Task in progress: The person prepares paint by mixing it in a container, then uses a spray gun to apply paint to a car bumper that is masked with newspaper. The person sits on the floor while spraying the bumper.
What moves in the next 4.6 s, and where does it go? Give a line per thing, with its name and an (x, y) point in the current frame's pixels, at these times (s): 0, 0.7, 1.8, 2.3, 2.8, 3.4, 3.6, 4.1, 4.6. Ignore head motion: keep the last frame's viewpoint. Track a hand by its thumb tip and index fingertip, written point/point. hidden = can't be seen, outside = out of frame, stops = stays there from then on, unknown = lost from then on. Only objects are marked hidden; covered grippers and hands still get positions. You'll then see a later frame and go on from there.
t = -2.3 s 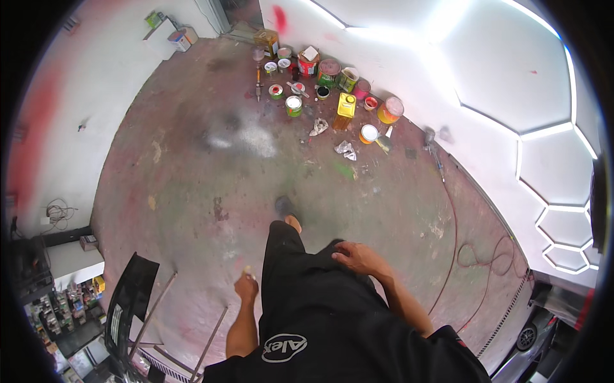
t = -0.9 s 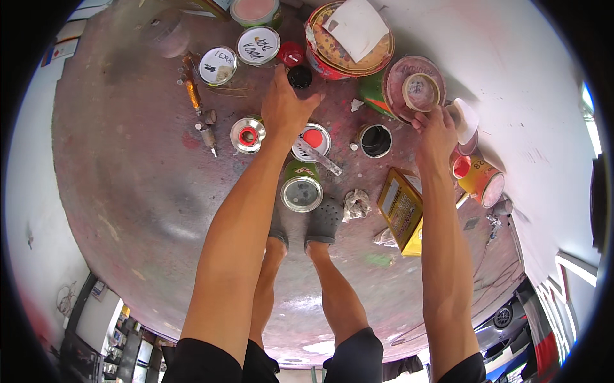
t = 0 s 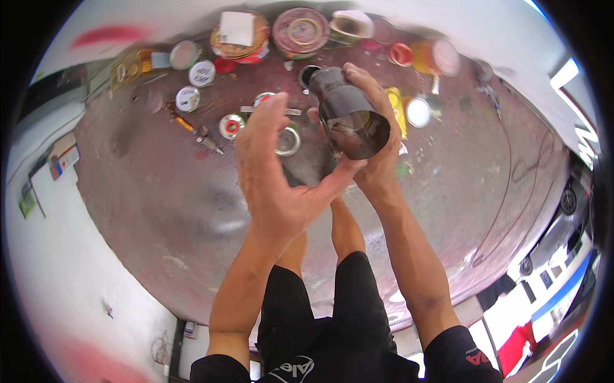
black-stained plastic mixing cup: (349, 113) (512, 246) (430, 240) (398, 223) (396, 217) (394, 216) (393, 216) (392, 217) (391, 222)
left hand: (342, 154)/(288, 103) (318, 280)/(300, 266) (331, 284)/(321, 276) (327, 276)/(318, 270) stops
right hand: (323, 121)/(351, 74) (479, 221)/(500, 211) (410, 239)/(415, 235) (384, 227)/(390, 224) stops

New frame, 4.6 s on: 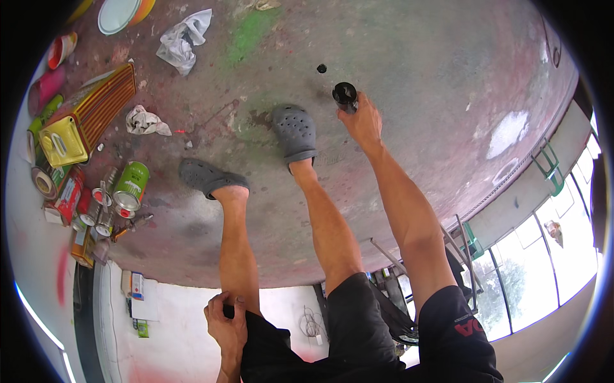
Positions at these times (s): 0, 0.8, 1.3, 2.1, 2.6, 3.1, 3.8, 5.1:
black-stained plastic mixing cup: (345, 97) (322, 75) (293, 71) (221, 145) (125, 175) (111, 137) (94, 164) (94, 164)
flat metal stirring stick: (105, 194) (105, 194) (105, 194) (105, 194) (105, 194) (107, 195) (114, 197) (141, 204)
left hand: (239, 299)/(227, 296) (238, 302)/(227, 297) (238, 302)/(227, 297) (241, 303)/(232, 297) (180, 282)/(178, 273) (104, 191)/(97, 188) (109, 207)/(110, 204) (121, 206)/(124, 199)
right hand: (340, 112)/(354, 95) (312, 87)/(327, 57) (284, 86)/(300, 49) (229, 149)/(223, 119) (137, 178)/(120, 156) (116, 145)/(107, 129) (120, 169)/(106, 171) (108, 198)/(92, 200)

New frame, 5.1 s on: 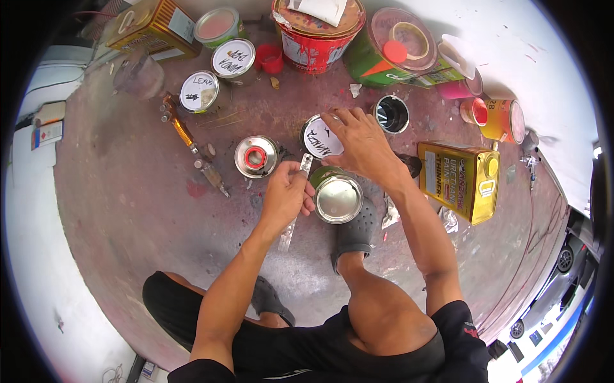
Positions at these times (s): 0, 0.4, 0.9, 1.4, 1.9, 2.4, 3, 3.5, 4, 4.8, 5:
flat metal stirring stick: (296, 201) (297, 193) (304, 163) (279, 177) (246, 180) (207, 170) (309, 177) (341, 187) (356, 185) (362, 180) (361, 180)
small can of black paint: (322, 139) (324, 136) (322, 136) (322, 136) (323, 134) (356, 125) (429, 230) (420, 218) (430, 194) (428, 185) (428, 185)
white can lid marked AVANZA: (323, 136) (324, 133) (329, 126) (327, 85) (330, 97) stops
left hand: (304, 171)/(303, 169) (309, 168)/(307, 167) (302, 169)/(300, 162) (294, 175)/(290, 175) (215, 156)/(238, 159) (173, 183)/(190, 160) (301, 189)/(306, 172) (343, 195)/(347, 180) (358, 190)/(362, 176) (360, 186)/(365, 171) (360, 186)/(363, 171)
right hand: (329, 152)/(326, 112) (333, 157)/(327, 114) (337, 149)/(336, 126) (342, 82)/(337, 89) (329, 164)/(338, 109) (343, 159)/(387, 93) (406, 242)/(452, 213) (402, 236)/(444, 209) (414, 209)/(452, 187) (415, 201)/(453, 180) (415, 202)/(452, 179)

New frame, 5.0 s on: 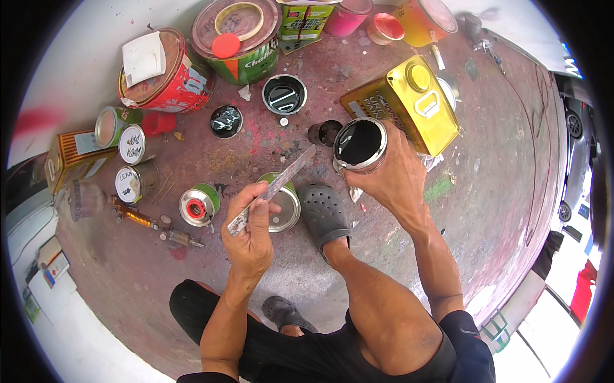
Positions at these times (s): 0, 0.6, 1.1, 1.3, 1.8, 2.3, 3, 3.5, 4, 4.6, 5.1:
flat metal stirring stick: (272, 190) (270, 192) (270, 194) (269, 194) (254, 199) (143, 246) (144, 282) (148, 278) (149, 277) (151, 270) (174, 236)
small can of black paint: (361, 145) (359, 144) (361, 143) (364, 146) (383, 169) (208, 154) (189, 164) stops
white can lid marked AVANZA: (226, 121) (226, 121) (226, 121) (226, 121) (226, 121) (226, 121) (225, 122) (216, 118) (180, 165) stops
left hand: (257, 203)/(259, 184) (259, 207)/(260, 188) (257, 208)/(259, 190) (256, 209)/(258, 190) (236, 217)/(241, 196) (135, 279)/(133, 254) (142, 306)/(140, 287) (144, 302)/(143, 282) (145, 298)/(144, 280) (146, 293)/(145, 274) (155, 260)/(156, 239)
right hand: (353, 172)/(384, 122) (352, 171)/(382, 121) (353, 171)/(384, 121) (351, 173)/(384, 125) (353, 200)/(409, 137) (218, 185)/(210, 119) (243, 130)/(212, 105) (229, 135)/(204, 98) (199, 179)/(191, 156) (193, 187)/(182, 161) (250, 188)/(256, 168)

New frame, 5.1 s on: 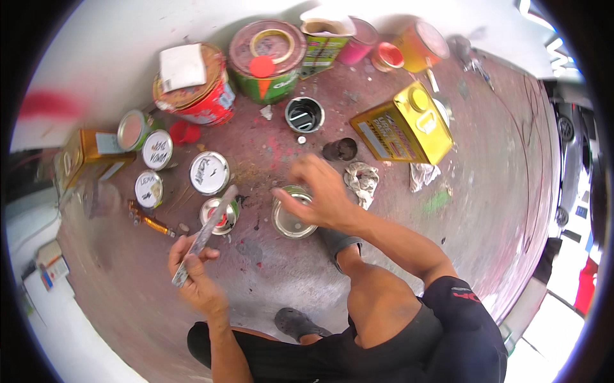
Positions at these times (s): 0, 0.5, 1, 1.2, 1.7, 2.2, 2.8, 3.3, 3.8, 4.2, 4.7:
flat metal stirring stick: (205, 235) (332, 149) (324, 145) (323, 158) (332, 163) (330, 170) (312, 177) (220, 173) (205, 178) (207, 171) (207, 171)
left hand: (185, 256)/(185, 237) (358, 150)/(352, 145) (345, 147)/(340, 141) (341, 157)/(340, 150) (344, 168)/(344, 160) (345, 173)/(346, 163) (311, 181)/(307, 173) (202, 200)/(206, 195) (197, 211)/(199, 211) (333, 181)/(330, 139) (349, 165)/(344, 137)
right hand: (279, 194)/(286, 176) (358, 191)/(368, 172) (326, 164)/(338, 138) (326, 166)/(336, 140) (331, 168)/(343, 142) (330, 169)/(344, 143) (332, 169)/(348, 143) (326, 163)/(342, 145) (344, 181)/(367, 155) (399, 157)/(441, 142) (401, 153)/(433, 137)

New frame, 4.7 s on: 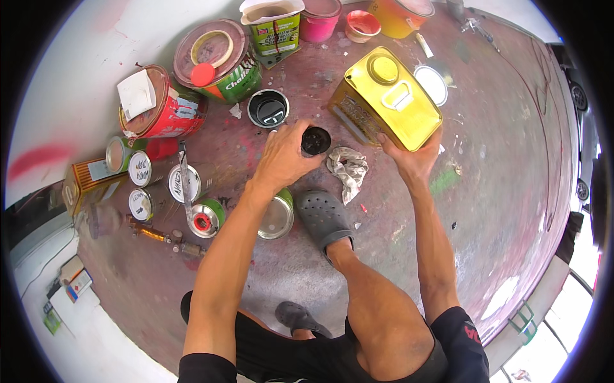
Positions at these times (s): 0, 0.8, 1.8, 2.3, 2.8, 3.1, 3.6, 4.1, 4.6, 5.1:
black-stained plastic mixing cup: (315, 141) (323, 124) (272, 184) (428, 369) (582, 237) (588, 213) (583, 181) (588, 147) hidden hidden
yellow rectangular thinner tin: (387, 101) (403, 120) (355, 93) (335, 91) (335, 91) (335, 91) (335, 91) (335, 91) hidden hidden
long red air hose: (539, 105) (539, 105) (539, 105) (539, 105) (539, 105) (539, 105) (539, 105) (550, 115) hidden hidden
left hand: (322, 156)/(313, 126) (323, 141)/(313, 109) (287, 201)/(266, 164) (427, 364)/(445, 339) (585, 241)/(577, 212) (564, 119)/(549, 118) (479, 18)/(461, 32) (471, 30)/(459, 29) unknown
right hand: (382, 135)/(423, 111) (402, 163)/(455, 119) (349, 128)/(401, 100) (425, 336)/(471, 278) (576, 239)/(583, 227) (586, 214)/(586, 208) (581, 174)/(581, 178) (585, 135)/(586, 146) unknown

